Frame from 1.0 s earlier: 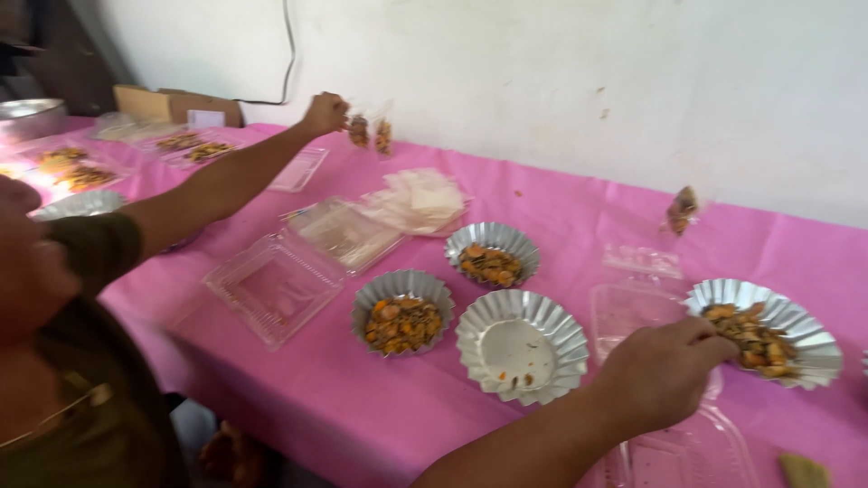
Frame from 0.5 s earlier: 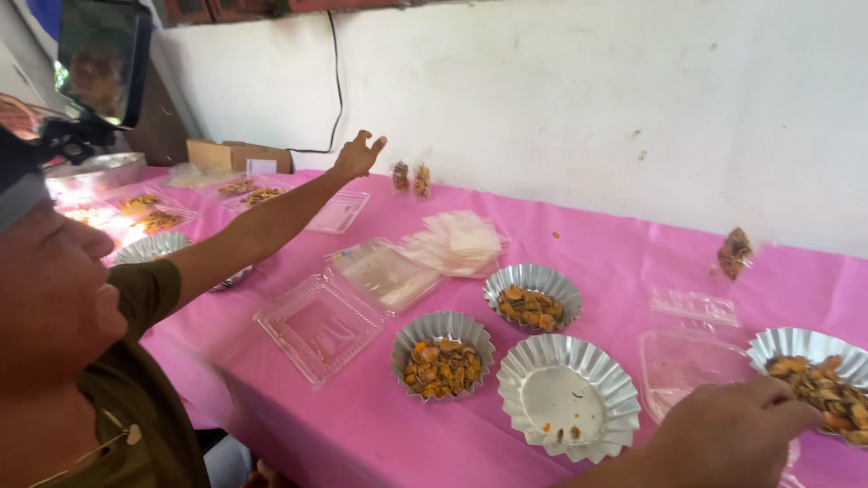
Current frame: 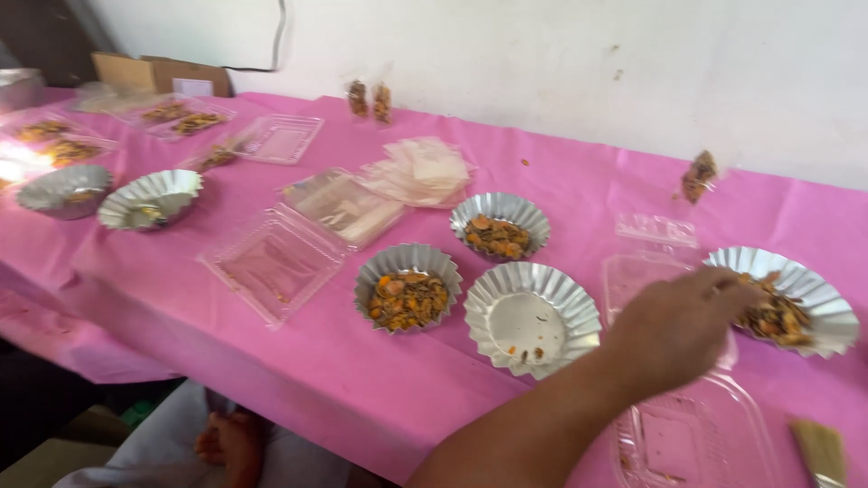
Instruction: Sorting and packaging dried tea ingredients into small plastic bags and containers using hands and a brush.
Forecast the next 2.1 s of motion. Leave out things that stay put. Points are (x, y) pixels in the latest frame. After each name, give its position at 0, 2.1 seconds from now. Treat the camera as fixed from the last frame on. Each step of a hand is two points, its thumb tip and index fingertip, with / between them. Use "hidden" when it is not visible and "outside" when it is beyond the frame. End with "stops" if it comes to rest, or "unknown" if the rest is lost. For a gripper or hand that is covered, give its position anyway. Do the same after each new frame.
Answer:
empty fluted metal tin: (532, 319) (571, 366)
left hand: (727, 320)/(759, 294) (533, 406)/(540, 410)
right hand: (820, 425)/(796, 390) outside

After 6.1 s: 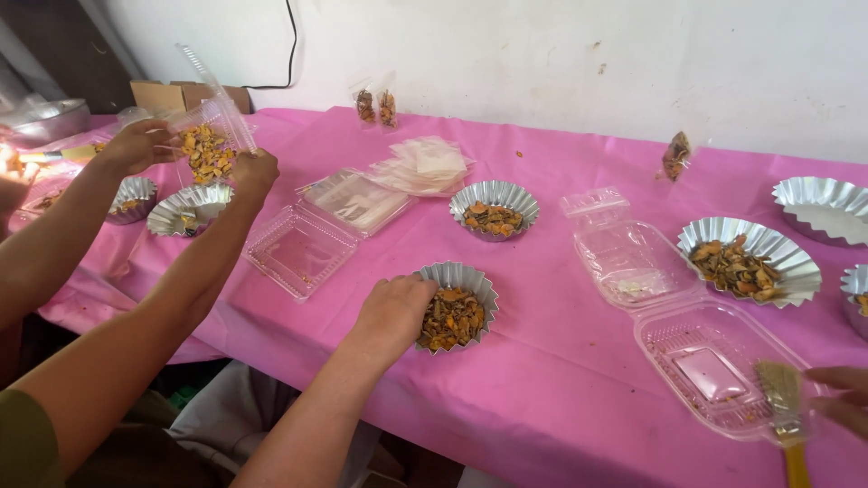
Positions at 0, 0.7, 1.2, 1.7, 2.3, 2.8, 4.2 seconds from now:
yellow-handled brush: (789, 431) (788, 423) (774, 428) (748, 428) outside outside (699, 249)
oval dried orange slice: hidden hidden (433, 282) (503, 277) (620, 261) (609, 242) (616, 234)
left hand: (413, 310)/(424, 307) (428, 308)/(439, 310) (427, 281)/(444, 266) (498, 283)/(514, 264) (610, 271)/(626, 245) (601, 256)/(611, 231) (605, 242)/(609, 219)
right hand: (807, 404)/(794, 371) (791, 415)/(779, 375) (763, 454)/(748, 405) (832, 470)/(742, 414) outside/(853, 411) (841, 269)/outside (689, 254)/(684, 244)

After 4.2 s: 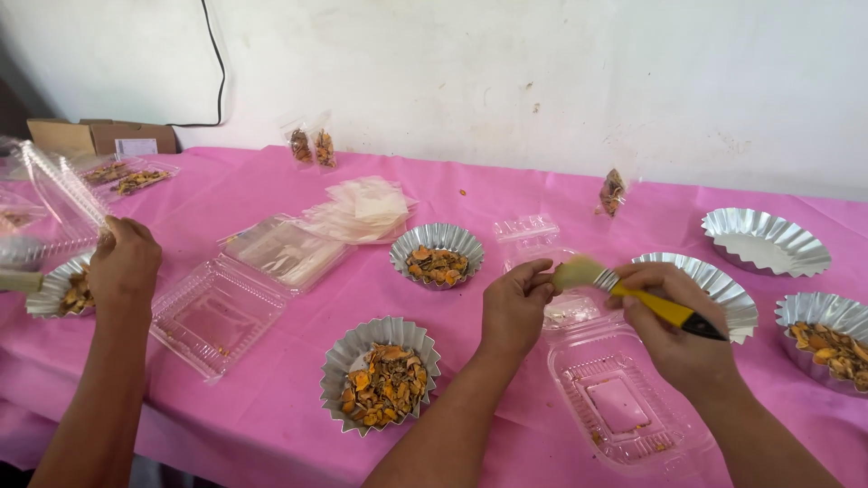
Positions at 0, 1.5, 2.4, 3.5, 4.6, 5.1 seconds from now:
yellow-handled brush: (640, 297) (688, 260) (662, 259) (704, 271) (685, 283) (686, 286)
oval dried orange slice: (559, 278) (628, 383) (615, 401) stops
small dried orange slice: hidden hidden hidden (507, 312) (561, 295) (564, 298)
left hand: (548, 287)/(551, 262) (605, 379)/(636, 360) (340, 378)/(351, 388) (496, 312)/(511, 314) (556, 298)/(564, 296) (558, 299)/(568, 299)
right hand: (631, 302)/(626, 292) (738, 268)/(717, 243) (701, 263)/(678, 248) (686, 265)/(691, 262) (677, 281)/(661, 273) (664, 277)/(657, 272)

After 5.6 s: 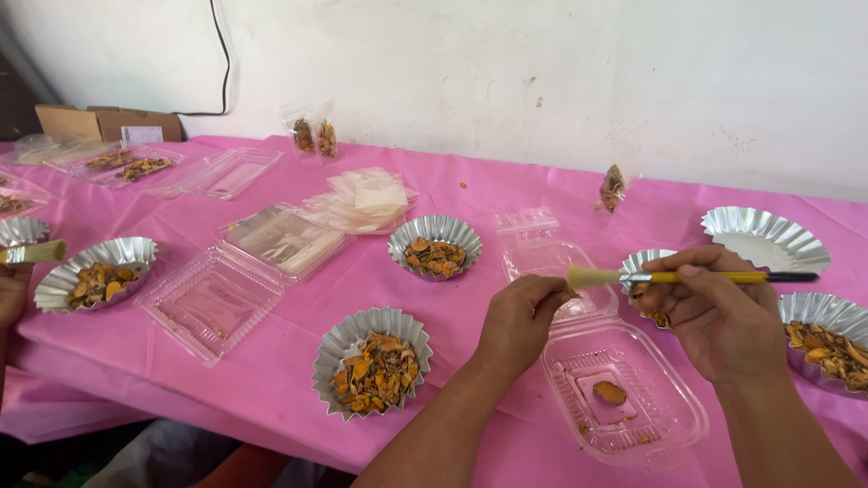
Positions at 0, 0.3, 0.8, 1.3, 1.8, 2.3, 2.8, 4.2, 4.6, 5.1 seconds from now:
yellow-handled brush: (689, 277) (725, 266) (682, 259) (678, 261) (683, 265) (686, 265) (691, 274) (632, 302) (617, 301) (626, 289)
small dried orange slice: (570, 290) (575, 328) (584, 389) stops
dried orange-brown slice: hidden hidden hidden hidden hidden hidden (493, 300) (537, 276) (570, 285) (591, 290)
left hand: (560, 293)/(567, 285) (579, 314)/(582, 312) (577, 370)/(581, 373) (368, 335)/(365, 344) (354, 336)/(361, 344) (351, 344)/(368, 350) (481, 301)/(492, 289) (533, 284)/(542, 270) (562, 290)/(572, 278) (561, 283)/(567, 268)
right hand: (677, 275)/(662, 270) (700, 254)/(703, 258) (693, 247)/(688, 249) (685, 249)/(679, 253) (685, 250)/(686, 254) (685, 250)/(686, 255) (672, 267)/(664, 265) (620, 318)/(605, 306) (597, 309)/(586, 288) (609, 310)/(602, 282)

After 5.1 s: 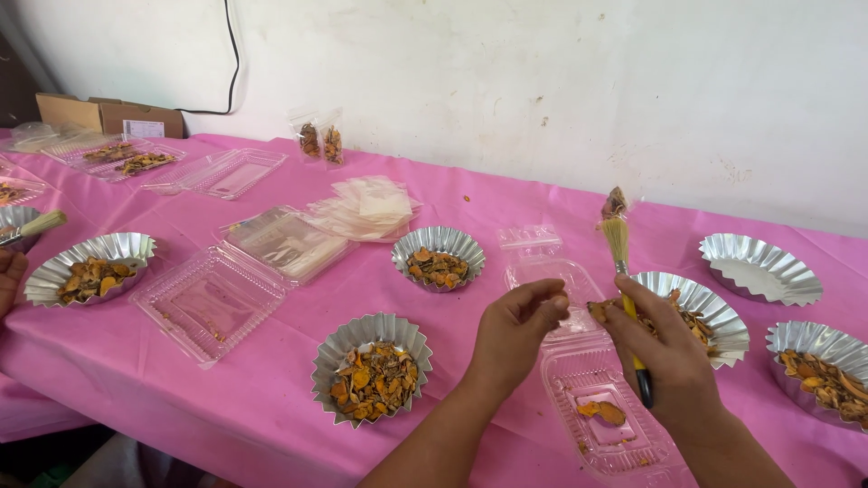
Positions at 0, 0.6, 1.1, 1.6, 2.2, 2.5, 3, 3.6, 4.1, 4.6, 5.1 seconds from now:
yellow-handled brush: (629, 312) (662, 361) (633, 330) (635, 341) (681, 307) (679, 305) (675, 289) (672, 308) (676, 311) (664, 308) (638, 303)
dried orange-brown slice: (597, 312) (555, 304) (547, 310) (543, 311) (562, 331) (627, 388) (608, 397) (584, 409) stops
left hand: (565, 303)/(571, 288) (546, 321)/(554, 298) (542, 313)/(548, 298) (541, 307)/(546, 292) (564, 329)/(571, 318) (620, 418)/(624, 386) (586, 394)/(584, 387) (345, 387)/(351, 390) (353, 368)/(360, 369) (413, 325)/(418, 330) (535, 280)/(543, 275)
right hand: (611, 332)/(607, 304) (635, 354)/(617, 357) (617, 332)/(612, 320) (624, 346)/(609, 338) (673, 302)/(671, 286) (672, 297)/(665, 290) (677, 293)/(671, 283) (668, 302)/(659, 300) (666, 304)/(660, 304) (657, 307)/(650, 297) (642, 322)/(636, 298)

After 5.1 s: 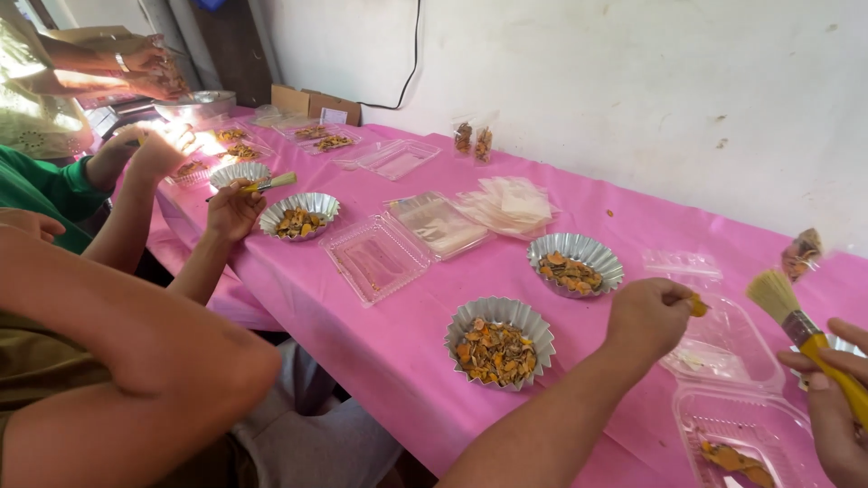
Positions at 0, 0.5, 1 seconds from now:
yellow-handled brush: (821, 355) (822, 386) (805, 377)
right hand: (822, 377)/(820, 349) (800, 388)/(797, 364) (790, 381)/(781, 358)

